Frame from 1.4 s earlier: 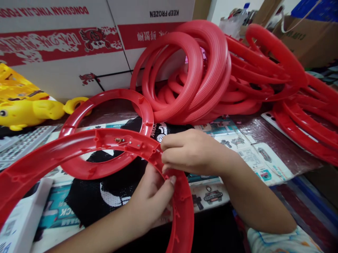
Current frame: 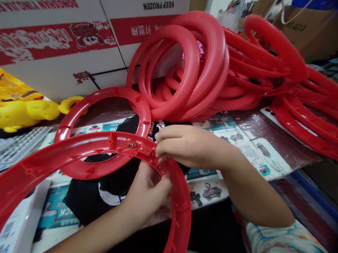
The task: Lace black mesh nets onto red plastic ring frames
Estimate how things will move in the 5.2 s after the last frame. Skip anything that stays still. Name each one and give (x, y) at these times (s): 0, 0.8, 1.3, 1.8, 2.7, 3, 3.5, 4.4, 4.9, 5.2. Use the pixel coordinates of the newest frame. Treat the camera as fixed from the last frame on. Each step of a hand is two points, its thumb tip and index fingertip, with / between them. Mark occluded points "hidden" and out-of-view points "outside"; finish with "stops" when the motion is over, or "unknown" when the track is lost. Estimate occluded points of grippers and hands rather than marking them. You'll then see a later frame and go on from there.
red plastic ring frame: (88, 207) (86, 210) (82, 209) (77, 210) (80, 208) (83, 209) (73, 212) (63, 219) (28, 243) (23, 249)
left hand: (175, 172)/(165, 162) (177, 172)/(174, 165) (167, 160)/(158, 158) (171, 159)/(159, 156) (171, 164)/(163, 154) (174, 166)/(163, 156) (167, 152)/(160, 143) (155, 138)/(149, 133) (107, 124)/(119, 122) (110, 128)/(143, 129)
right hand: (162, 151)/(159, 158) (158, 159)/(159, 163) (159, 152)/(157, 159) (159, 151)/(161, 155) (155, 159)/(162, 162) (154, 157)/(156, 164) (157, 148)/(154, 152) (160, 144)/(146, 145) (163, 122)/(154, 120) (149, 165)/(136, 142)

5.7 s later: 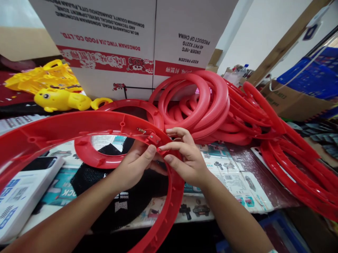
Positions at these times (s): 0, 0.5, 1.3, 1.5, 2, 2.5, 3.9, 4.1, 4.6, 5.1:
red plastic ring frame: (87, 190) (92, 189) (90, 189) (93, 185) (91, 183) (93, 185) hidden (86, 221) (176, 192) (169, 224)
black mesh net with white logo: (123, 195) (123, 195) (123, 195) (123, 195) (123, 195) (123, 195) (177, 184) (208, 185) (225, 195) (262, 207)
left hand: (158, 143)/(168, 151) (161, 151)/(167, 147) (159, 151)/(161, 145) (160, 151)/(161, 145) (160, 149)/(159, 146) (162, 153)/(158, 152) unknown
right hand: (164, 156)/(159, 151) (163, 157)/(165, 157) (162, 156)/(153, 154) (164, 156)/(156, 158) (158, 162)/(152, 161) (159, 159)/(151, 161) (177, 160)/(182, 156) (209, 150)/(204, 154) (232, 165)/(239, 166) (329, 186)/(304, 172)

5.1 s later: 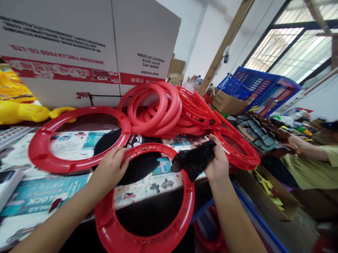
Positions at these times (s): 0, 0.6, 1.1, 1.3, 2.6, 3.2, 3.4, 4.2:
red plastic ring frame: (145, 199) (147, 200) (147, 200) (147, 200) (147, 200) (145, 195) (142, 192) (141, 194)
black mesh net with white logo: (193, 160) (166, 191) (159, 196) (158, 207) (162, 228) (150, 171) (147, 170) (148, 174)
left hand: (131, 157)/(131, 151) (148, 199)/(141, 191) (139, 202)/(134, 195) (140, 211)/(142, 189) (156, 195)/(157, 192) (140, 153)/(139, 156) (137, 149)/(136, 153) (133, 148)/(131, 151)
right hand: (215, 139)/(211, 136) (185, 182)/(183, 165) (171, 188)/(166, 187) (180, 182)/(173, 182) (172, 196)/(167, 202) (145, 148)/(143, 151) (145, 150)/(146, 153) (142, 148)/(142, 150)

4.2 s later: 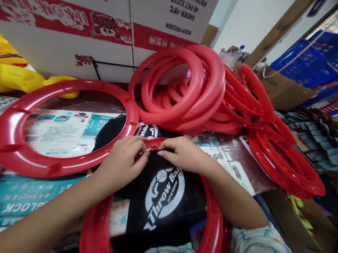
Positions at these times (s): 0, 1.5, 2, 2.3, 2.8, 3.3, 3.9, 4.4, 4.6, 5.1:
red plastic ring frame: (152, 211) (152, 210) (151, 208) (150, 206) (151, 204) (151, 205) (145, 202) stops
black mesh net with white logo: (165, 195) (159, 190) (162, 190) (162, 191) (163, 191) (163, 191) (157, 187) (158, 188) (158, 188) (157, 190)
left hand: (147, 151)/(144, 155) (148, 146)/(144, 152) (148, 150)/(155, 149) (145, 153)/(159, 147) (144, 155)/(159, 147) (144, 155)/(157, 147) (147, 156)/(159, 145) (149, 157)/(161, 145) (148, 158)/(160, 145) (143, 156)/(154, 147)
right hand: (160, 152)/(160, 155) (160, 154)/(154, 149) (167, 145)/(167, 150) (169, 146)/(169, 151) (166, 144)/(167, 149) (167, 145)/(170, 148) (171, 145)/(168, 146) (171, 146)/(163, 147) (170, 146)/(164, 147) (168, 151)/(162, 149)

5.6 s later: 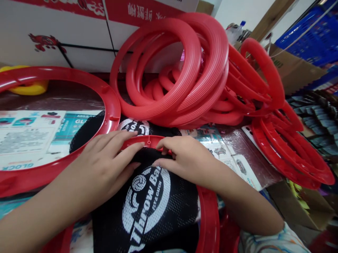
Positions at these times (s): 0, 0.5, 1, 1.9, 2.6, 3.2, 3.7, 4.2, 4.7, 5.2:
red plastic ring frame: (135, 211) (133, 209) (132, 212) (134, 211) (137, 214) (127, 221) (129, 218) (128, 218) (129, 215) (122, 217)
black mesh net with white logo: (146, 202) (145, 199) (145, 198) (145, 198) (146, 199) (136, 207) (135, 205) (134, 205) (134, 205) (129, 208)
left hand: (133, 160)/(143, 145) (140, 164)/(149, 145) (137, 162)/(153, 147) (139, 162)/(152, 145) (140, 160)/(152, 145) (120, 159)/(131, 140) (133, 163)/(149, 150) (135, 161)/(148, 150) (134, 163)/(146, 150) (139, 165)/(144, 141)
right hand: (154, 160)/(158, 151) (156, 155)/(154, 144) (162, 142)/(156, 139) (162, 143)/(157, 141) (163, 145)/(157, 143) (151, 153)/(157, 154) (158, 150)/(154, 150) (159, 149)/(150, 150) (155, 156)/(154, 148) (155, 153)/(157, 156)

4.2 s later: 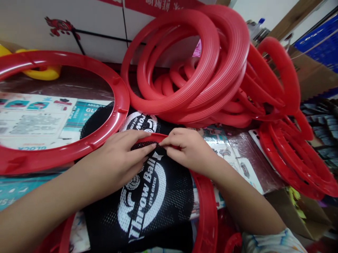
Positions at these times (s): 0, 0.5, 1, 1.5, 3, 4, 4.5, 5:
black mesh net with white logo: (140, 197) (140, 197) (136, 199) (136, 199) (135, 200) (134, 200) (135, 198) (133, 197)
left hand: (143, 155)/(156, 145) (142, 157)/(153, 145) (146, 159)/(153, 137) (147, 163)/(149, 150) (133, 149)/(148, 135) (142, 155)/(159, 145) (141, 153)/(158, 144) (138, 148)/(156, 139)
right hand: (167, 145)/(158, 146) (162, 152)/(161, 144) (163, 149)/(164, 152) (166, 145)/(164, 145) (164, 161)/(160, 146) (171, 146)/(163, 145) (168, 145)/(162, 143) (166, 146)/(164, 141)

